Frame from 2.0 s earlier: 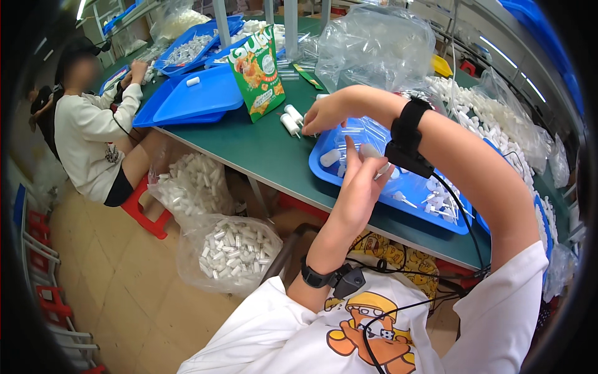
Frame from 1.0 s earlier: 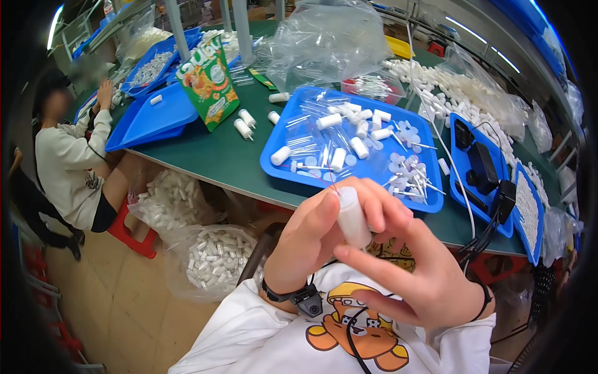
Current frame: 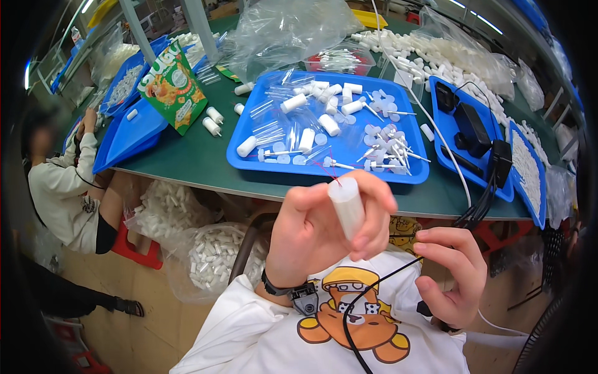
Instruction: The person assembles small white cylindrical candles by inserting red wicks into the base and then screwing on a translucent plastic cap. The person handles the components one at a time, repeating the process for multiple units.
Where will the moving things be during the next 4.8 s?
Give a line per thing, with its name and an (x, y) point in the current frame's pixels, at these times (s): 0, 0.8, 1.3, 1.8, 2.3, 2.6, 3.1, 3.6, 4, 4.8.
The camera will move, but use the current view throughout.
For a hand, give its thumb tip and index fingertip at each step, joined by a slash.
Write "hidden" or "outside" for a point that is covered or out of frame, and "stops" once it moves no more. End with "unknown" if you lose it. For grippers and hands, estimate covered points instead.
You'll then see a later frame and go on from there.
white cylindrical candle with red wick: (348, 208) (358, 222) (373, 215) (378, 217) (371, 151) (215, 237) hidden hidden hidden hidden
white cylindrical candle with red wick: (215, 115) (215, 115) (215, 115) (215, 115) (215, 115) (215, 115) (215, 115) (215, 113) (216, 84) (380, 188)
white cylindrical candle with red wick: (211, 126) (211, 126) (211, 126) (211, 126) (211, 126) (211, 126) (211, 126) (211, 126) (211, 126) (270, 161)
left hand: (317, 167)/(367, 209) (349, 191)/(370, 235) (355, 182)/(404, 206) (378, 215)/(392, 203) (363, 167)/(377, 157) (362, 209)/(371, 208) (371, 204)/(381, 209) (370, 206)/(379, 208) (364, 204)/(374, 207) (195, 145)/(189, 130)
right hand: (412, 280)/(420, 247) (393, 282)/(397, 253) (391, 280)/(396, 254) (387, 257)/(411, 223) (385, 182)/(393, 149) (224, 244)/(236, 226) (223, 100)/(227, 99) (219, 115)/(224, 105) (227, 93)/(248, 90) (387, 216)/(383, 183)

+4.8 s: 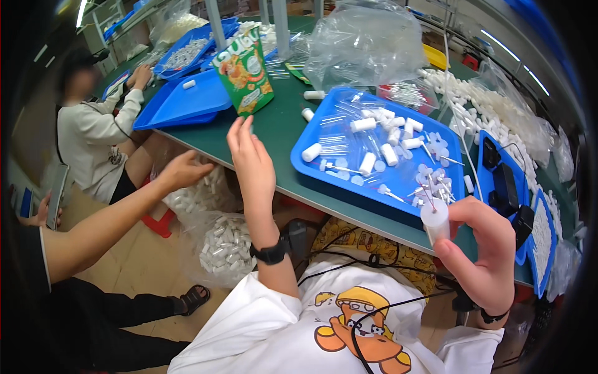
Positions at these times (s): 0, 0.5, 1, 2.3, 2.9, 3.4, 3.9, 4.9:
white cylindrical candle with red wick: (436, 224) (420, 249) (421, 272) (441, 257) (447, 262) (446, 270) (451, 255) (479, 270)
white cylindrical candle with red wick: (330, 174) (392, 227) (413, 228) (398, 212) (393, 206) (394, 208) (395, 210) (407, 217)
left hand: (255, 137)/(252, 121) (408, 234)/(428, 214) (419, 265)/(441, 244) (392, 211)/(422, 220) (403, 215)/(417, 196) (406, 215)/(415, 193) (407, 217)/(417, 193) (406, 213)/(416, 201)
right hand: (434, 248)/(438, 221) (425, 266)/(410, 248) (453, 234)/(395, 263) (443, 239)/(444, 281) (470, 229)/(440, 265) (465, 233)/(446, 283) (458, 242)/(452, 276) (483, 270)/(472, 295)

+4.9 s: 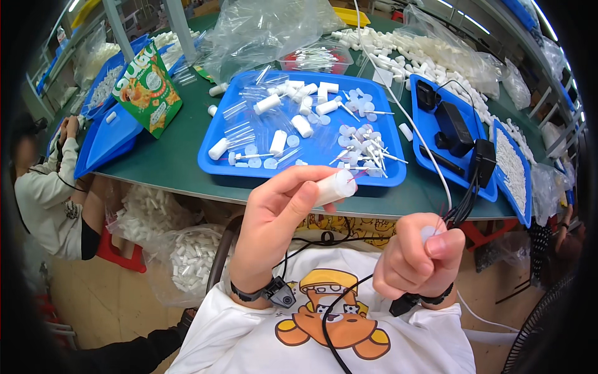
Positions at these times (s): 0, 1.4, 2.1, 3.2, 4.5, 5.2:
white cylindrical candle with red wick: (431, 237) (445, 252) (443, 249) (441, 252) (201, 180) (180, 183)
white cylindrical candle with red wick: (332, 189) (339, 212) (318, 220) (310, 204) (179, 172) (169, 168)
white cylindrical candle with red wick: (213, 110) (213, 110) (213, 110) (213, 110) (213, 110) (189, 103)
left hand: (316, 189)/(331, 170) (311, 194)/(361, 188) (300, 185)/(338, 210) (283, 176)/(327, 185) (186, 161)/(186, 155) (179, 153)/(178, 157)
right hand: (433, 239)/(428, 269) (440, 255)/(425, 255) (443, 250)/(422, 252) (443, 254)/(420, 254) (235, 132)/(243, 118) (189, 109)/(201, 99)

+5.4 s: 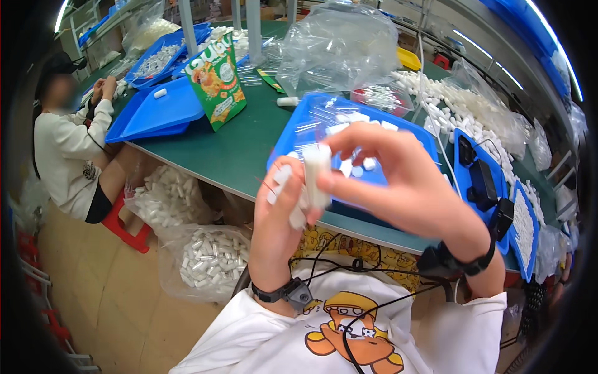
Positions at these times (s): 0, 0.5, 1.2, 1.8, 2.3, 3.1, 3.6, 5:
white cylindrical candle with red wick: (280, 199) (340, 250) (351, 245) (258, 179) (257, 181) (330, 245) (346, 237) hidden
white cylindrical candle with red wick: (285, 177) (356, 228) (370, 231) (258, 159) (249, 161) (338, 214) (356, 208) hidden
white cylindrical candle with red wick: (318, 175) (398, 252) (400, 233) (269, 150) (262, 159) (354, 233) (367, 223) hidden
white cylindrical candle with red wick: (287, 102) (287, 102) (287, 102) (294, 100) (305, 97) (387, 241) (398, 238) hidden
left hand: (289, 171)/(302, 168) (373, 248)/(368, 223) (350, 236)/(377, 217) (268, 147)/(267, 140) (268, 151)/(258, 148) (376, 264)/(362, 206) (375, 258)/(370, 199) (189, 258)/(191, 261)
right hand: (333, 184)/(329, 162) (399, 270)/(400, 220) (367, 258)/(409, 221) (280, 110)/(278, 103) (315, 107)/(313, 90) (382, 284)/(404, 215) (376, 302)/(427, 215) (375, 302)/(367, 284)

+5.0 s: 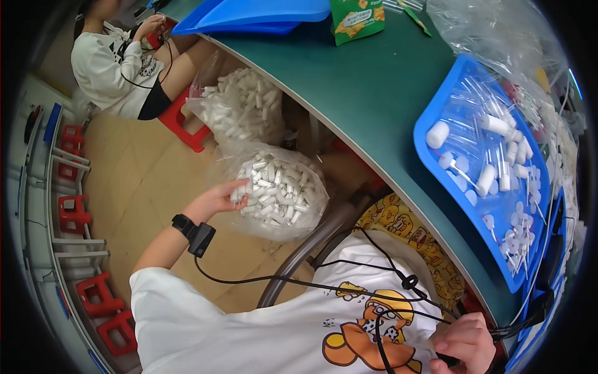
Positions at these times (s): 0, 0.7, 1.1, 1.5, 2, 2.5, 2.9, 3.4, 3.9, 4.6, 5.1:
handful of white candles: hidden hidden hidden hidden hidden (285, 192) (249, 179) (249, 164) (442, 233) (441, 249) (441, 260)
white cylindrical candle with red wick: hidden hidden hidden hidden hidden hidden (246, 199) (238, 228) (398, 324) (464, 352) (462, 354)
white cylindrical candle with red wick: hidden hidden hidden hidden hidden hidden (258, 178) (268, 172) (464, 258) (454, 267) (449, 282)
left hand: (245, 179)/(246, 183) (309, 218)/(319, 210) (274, 219)/(277, 207) (299, 231)/(302, 222) (292, 222)/(295, 214) (285, 199)/(290, 191) (243, 163)/(256, 171) (244, 132)/(276, 147) (451, 174)/(493, 214) (451, 200)/(477, 239) (451, 207)/(471, 251)
right hand: (433, 357)/(445, 345) (425, 329)/(428, 320) (423, 328)/(425, 318) (420, 329)/(421, 316) (418, 330)/(419, 318) (419, 337)/(424, 324) (414, 339)/(420, 327) (409, 343)/(414, 335) (404, 324)/(422, 334) (461, 368)/(466, 327) (444, 373)/(470, 335)

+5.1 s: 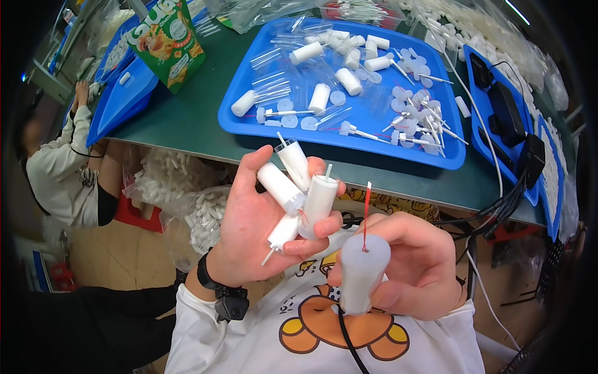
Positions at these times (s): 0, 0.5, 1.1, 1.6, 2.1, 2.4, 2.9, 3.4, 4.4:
handful of white candles: (285, 192) (285, 193) (307, 207) (307, 210) (315, 209) (320, 205) (319, 210) (321, 217) (332, 218)
white cylindrical candle with red wick: (362, 273) (358, 278) (423, 204) (438, 210) (452, 208) (452, 210) (453, 255) (419, 275) (412, 267)
white cylindrical candle with red wick: (318, 206) (315, 208) (347, 229) (373, 230) (398, 232) (391, 221) (390, 225) (372, 248) (370, 247)
left hand: (263, 147)/(309, 165) (264, 149)/(312, 170) (282, 159)/(340, 183) (282, 154)/(343, 187) (294, 154)/(341, 184) (308, 163)/(350, 183) (351, 256)/(355, 205) (357, 255)/(367, 211) (365, 251)/(367, 218)
right hand: (360, 306)/(344, 246) (345, 330)/(370, 253) (380, 239)/(405, 208) (378, 241)/(420, 225) (399, 243)/(437, 221) (396, 242)/(437, 218) (374, 260)/(427, 261) (337, 299)/(395, 274) (352, 261)/(375, 208)

